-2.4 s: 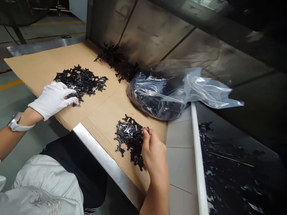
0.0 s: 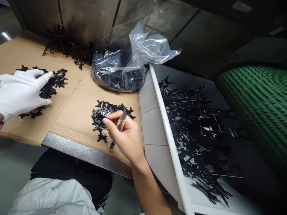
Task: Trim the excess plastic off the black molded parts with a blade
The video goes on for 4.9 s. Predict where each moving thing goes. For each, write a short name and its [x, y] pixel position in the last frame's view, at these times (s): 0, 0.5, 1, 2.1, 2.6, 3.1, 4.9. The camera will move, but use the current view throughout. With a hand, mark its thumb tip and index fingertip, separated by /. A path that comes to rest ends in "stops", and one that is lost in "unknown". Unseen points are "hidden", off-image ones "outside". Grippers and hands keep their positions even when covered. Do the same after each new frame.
metal trimming blade: [119, 125] [122, 123] [113, 126] [112, 127] [119, 122] [121, 120] [114, 121]
black molded plastic part: hidden [112, 116] [109, 120] [103, 123] [103, 122] [104, 121] [103, 110]
left hand: [59, 91]/[53, 72] [112, 103]/[110, 111] [110, 109]/[107, 118] [102, 112]/[102, 119] [108, 116]/[108, 121] [111, 118]/[112, 118] [104, 102]/[100, 108]
right hand: [102, 118]/[107, 124] [111, 119]/[109, 122] [103, 128]/[105, 107] [100, 127]/[101, 113] [100, 126]/[105, 110] [105, 115]/[112, 116] [105, 122]/[106, 111]

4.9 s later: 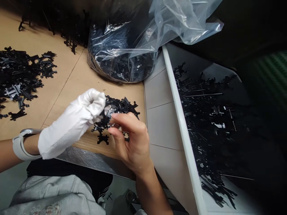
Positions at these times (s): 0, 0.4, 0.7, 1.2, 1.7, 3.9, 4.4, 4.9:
metal trimming blade: [120, 130] [120, 128] [137, 112] [134, 108] [111, 116] [116, 135] [112, 135] [112, 132]
black molded plastic part: hidden hidden hidden hidden [71, 112] [104, 131] stops
left hand: [104, 100]/[99, 109] [106, 105]/[102, 114] [111, 114]/[103, 118] [41, 92]/[34, 93] [63, 111]/[66, 116] [111, 109]/[106, 121] [110, 111]/[105, 123] [108, 108]/[103, 121]
right hand: [106, 128]/[108, 116] [108, 126]/[108, 117] [132, 115]/[137, 107] [127, 110]/[135, 103] [107, 119]/[107, 112] [101, 138]/[106, 114] [102, 138]/[106, 119] [103, 135]/[104, 119]

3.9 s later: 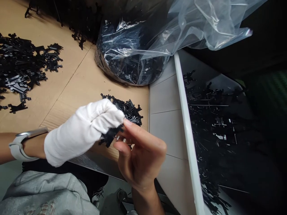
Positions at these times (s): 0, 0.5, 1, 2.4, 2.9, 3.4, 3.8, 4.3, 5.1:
metal trimming blade: [124, 140] [122, 141] [121, 137] [144, 141] [150, 137] [135, 128] [132, 130] [126, 133] [127, 128]
black molded plastic part: [111, 134] [111, 136] [110, 135] [112, 132] [119, 136] [123, 115] [123, 121] [119, 111] [121, 121]
right hand: [107, 141]/[116, 117] [108, 141]/[119, 124] [109, 139]/[117, 124] [115, 128]/[118, 124] [123, 122]/[124, 132] [124, 129]/[128, 111] [120, 129]/[124, 115] [119, 136]/[124, 114] [115, 130]/[119, 119]

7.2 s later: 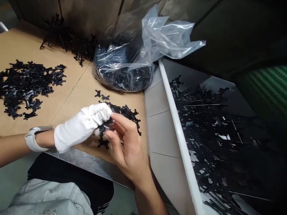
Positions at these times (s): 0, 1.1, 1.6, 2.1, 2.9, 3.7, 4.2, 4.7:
metal trimming blade: [116, 133] [106, 129] [126, 125] [120, 124] [119, 125] [125, 124] [110, 131] [118, 126]
black molded plastic part: [107, 124] [98, 125] [100, 127] [101, 128] [111, 119] [110, 120] [106, 113] [108, 116]
right hand: [105, 132]/[105, 113] [97, 132]/[97, 112] [107, 119]/[103, 119] [103, 121]/[109, 129] [113, 127]/[106, 115] [119, 128]/[115, 111] [102, 135]/[102, 116] [115, 128]/[113, 109]

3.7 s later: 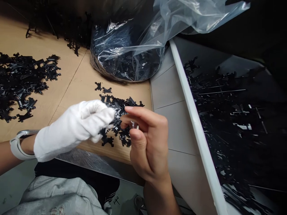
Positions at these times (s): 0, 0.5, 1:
metal trimming blade: [134, 125] [115, 135] [126, 128]
black molded plastic part: [114, 119] [109, 112] [112, 116]
left hand: [116, 112]/[101, 124] [112, 102]/[95, 115] [115, 108]/[99, 123]
right hand: [127, 130]/[120, 109] [106, 140]/[104, 117] [121, 129]/[119, 108]

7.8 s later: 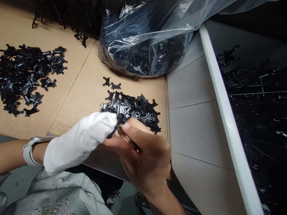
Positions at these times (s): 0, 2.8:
right hand: [105, 135]/[114, 145] [109, 135]/[103, 115]

